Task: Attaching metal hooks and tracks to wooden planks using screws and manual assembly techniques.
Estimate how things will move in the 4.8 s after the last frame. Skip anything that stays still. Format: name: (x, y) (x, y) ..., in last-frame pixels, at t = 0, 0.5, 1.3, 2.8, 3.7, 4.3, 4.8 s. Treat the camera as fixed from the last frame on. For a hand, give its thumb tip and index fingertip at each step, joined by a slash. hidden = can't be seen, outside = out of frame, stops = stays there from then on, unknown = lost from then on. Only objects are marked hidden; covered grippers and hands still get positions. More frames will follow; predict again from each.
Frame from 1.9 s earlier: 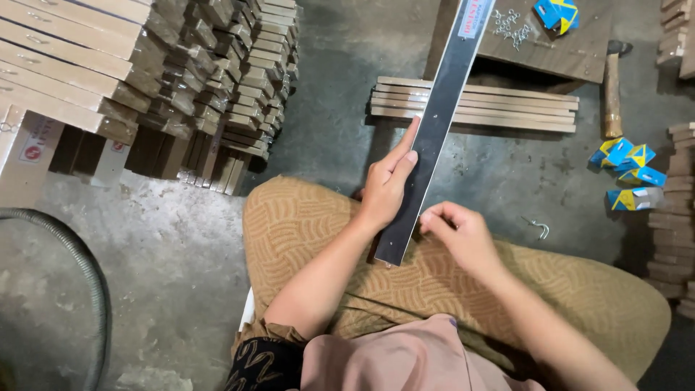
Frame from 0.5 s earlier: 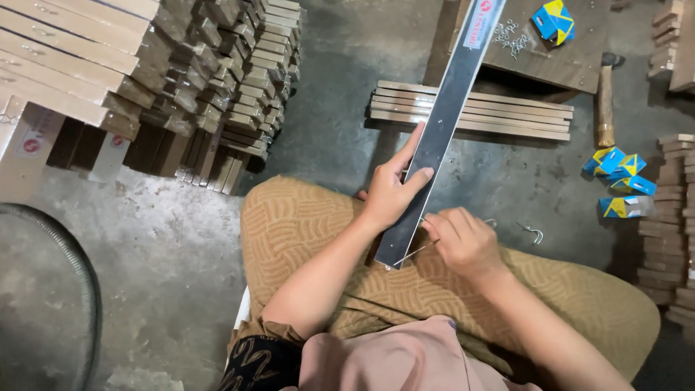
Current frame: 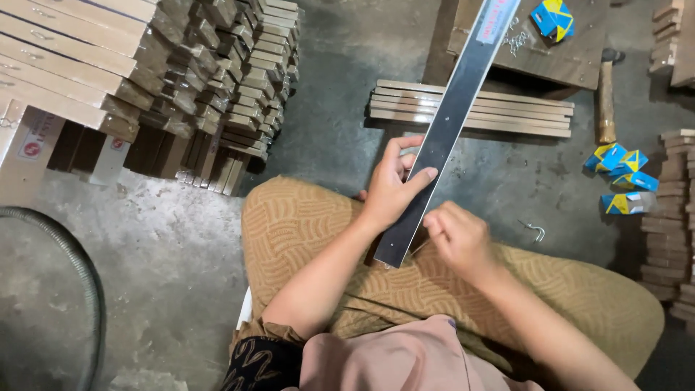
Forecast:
black-faced wooden plank with label: (451, 117) (457, 116) (457, 119) (420, 105) (425, 115) (390, 122) (433, 142)
thin bent metal rod tool: (421, 247) (435, 231) (462, 203) (460, 268) (470, 270) (476, 271) (481, 189)
small metal screw hook: (425, 218) (439, 211) (435, 215) hidden hidden (434, 214) (454, 239)
left hand: (430, 175)/(420, 138) (438, 186)/(429, 133) (435, 188)/(428, 133) (423, 183)/(390, 133) (430, 213)/(396, 168) (423, 211)/(379, 172) (436, 231)/(406, 187)
right hand: (430, 219)/(430, 227) (438, 213)/(443, 225) (498, 185)/(468, 183) (459, 283)/(465, 275) (490, 280)/(507, 267) (470, 292)/(494, 268) (507, 115)/(501, 97)

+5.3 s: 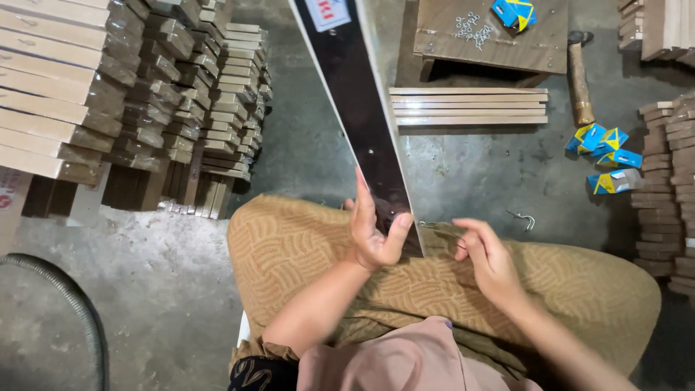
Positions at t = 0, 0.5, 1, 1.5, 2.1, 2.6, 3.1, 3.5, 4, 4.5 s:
black-faced wooden plank with label: (366, 130) (347, 122) (290, 202) outside hidden hidden hidden hidden hidden hidden
black-faced wooden plank with label: (451, 121) (451, 121) (451, 121) (451, 121) (451, 121) (451, 121) (449, 123) (447, 132) (469, 136) (498, 103)
thin bent metal rod tool: (445, 225) (526, 226) (553, 230) (473, 154) (428, 203) (465, 155) (505, 31) (471, 21) (527, 64) (646, 156)
small metal screw hook: (421, 224) (435, 229) (462, 238) hidden hidden hidden hidden hidden hidden hidden
left hand: (406, 216)/(359, 173) (419, 208)/(353, 161) (325, 226)/(311, 217) outside outside (372, 67)/(373, 68) (400, 130)/(403, 124) (403, 134)/(410, 124) (416, 155)/(414, 148) (426, 139)/(444, 142)
right hand: (468, 234)/(453, 223) (482, 244)/(494, 235) (478, 232)/(521, 238) (430, 175)/(460, 189) (410, 221)/(431, 229) (458, 164)/(470, 190) (493, 55)/(496, 52) (485, 45)/(491, 43) (497, 25)/(498, 28) (572, 163)/(569, 163)

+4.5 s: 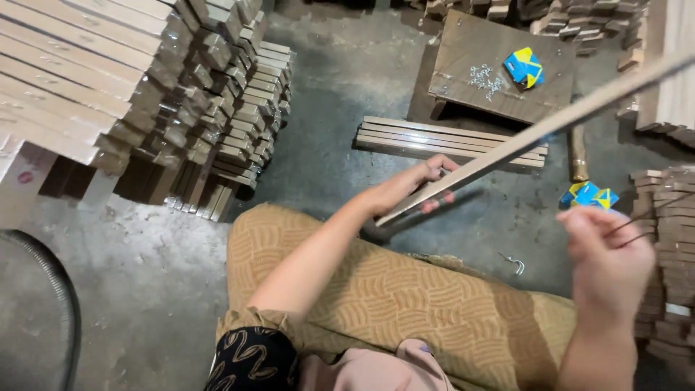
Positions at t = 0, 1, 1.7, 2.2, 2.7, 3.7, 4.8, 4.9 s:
black-faced wooden plank with label: (510, 149) (463, 213) (419, 199) (433, 198) (444, 220) (457, 268) (443, 278) (442, 277)
thin bent metal rod tool: (641, 217) (433, 259) (471, 258) (411, 269) (443, 279) (483, 294) (457, 290) (458, 290)
small metal screw hook: hidden hidden (437, 226) (436, 220) (474, 233) (500, 267) (480, 267) (480, 267)
left hand: (440, 171)/(456, 177) (421, 224)/(440, 216) (404, 201)/(415, 180) (411, 205)/(430, 185) (430, 226)/(445, 192) (467, 279)/(468, 239) (456, 279)/(454, 246) (454, 280)/(453, 246)
right hand: (572, 214)/(569, 213) (473, 239)/(451, 247) (437, 224)/(440, 227) (440, 232)/(453, 224) (480, 234)/(484, 243) (507, 266)/(498, 274) (484, 272)/(479, 276) (481, 270)/(474, 283)

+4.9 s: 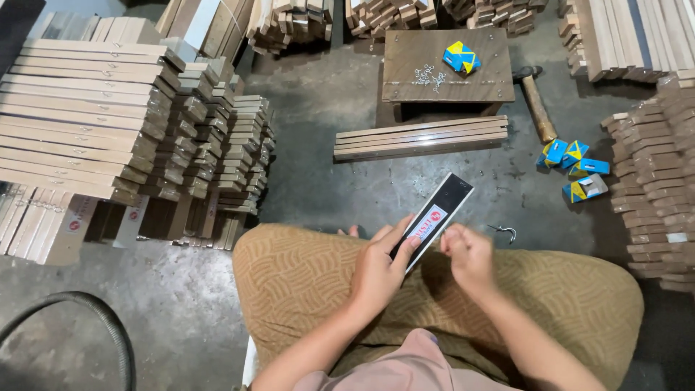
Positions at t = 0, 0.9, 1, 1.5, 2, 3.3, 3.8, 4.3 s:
black-faced wooden plank with label: (413, 244) (406, 250) (408, 250) (411, 252) (409, 253) (367, 280) (368, 281) (359, 259)
thin bent metal rod tool: (433, 255) (445, 259) (474, 225) (482, 213) (481, 210) (463, 226) (454, 220) (413, 229)
small metal screw hook: (447, 229) (445, 228) (446, 229) (450, 230) (447, 230) (425, 228) (422, 230) (407, 199)
left hand: (416, 240)/(412, 213) (414, 239)/(411, 214) (419, 241)/(415, 215) (420, 245)/(415, 219) (421, 246)/(416, 219) (400, 247)/(399, 220) (401, 246)/(414, 216) (381, 219)/(385, 187)
right hand: (447, 231)/(447, 246) (444, 231)/(447, 232) (446, 228)/(447, 241) (452, 229)/(449, 236) (451, 231)/(449, 239) (522, 234)/(488, 225) (494, 214)/(479, 215) (421, 265)/(412, 246)

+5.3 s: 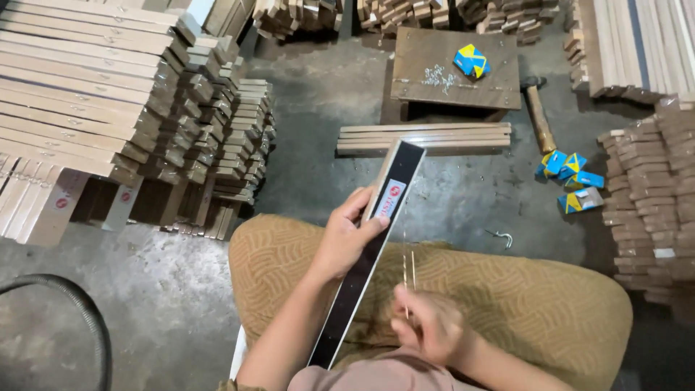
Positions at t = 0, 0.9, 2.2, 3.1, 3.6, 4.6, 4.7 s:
black-faced wooden plank with label: (364, 258) (366, 258) (358, 263) (334, 141) (334, 98) (348, 98) (347, 99)
left hand: (386, 217)/(392, 190) (386, 221)/(392, 192) (380, 219)/(382, 188) (324, 210)/(328, 185) (338, 137)/(347, 138) (347, 137)/(350, 131) (345, 137)/(350, 130)
right hand: (400, 318)/(402, 306) (398, 308)/(409, 307) (401, 272)/(401, 280) (495, 162)/(516, 122) (490, 58)/(485, 55) (442, 82)/(453, 89) (440, 82)/(449, 83)

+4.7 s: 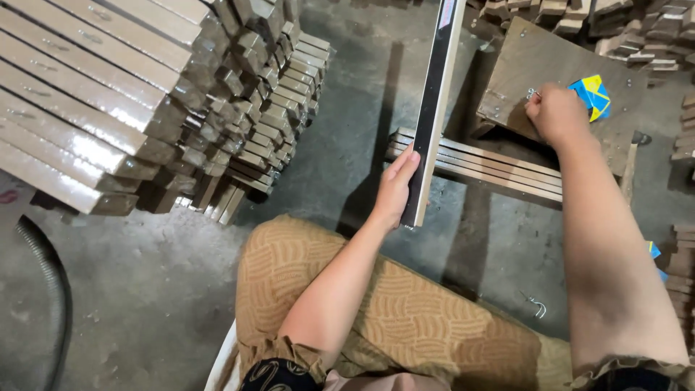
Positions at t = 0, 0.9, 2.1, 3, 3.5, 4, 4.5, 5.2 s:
black-faced wooden plank with label: (433, 103) (447, 113) (544, 287) outside outside (680, 164) (569, 149) (537, 140)
small metal screw hook: (531, 98) (491, 215) outside outside outside (537, 271) (479, 229) (482, 224)
left hand: (418, 154)/(419, 140) (428, 165)/(434, 146) (465, 369)/(467, 315) outside outside (549, 275)/(550, 211) (493, 219)/(497, 181) (487, 210)/(485, 176)
right hand: (534, 101)/(543, 104) (493, 217)/(496, 207) outside outside outside (538, 278)/(531, 277) (485, 228)/(480, 231) (488, 234)/(487, 229)

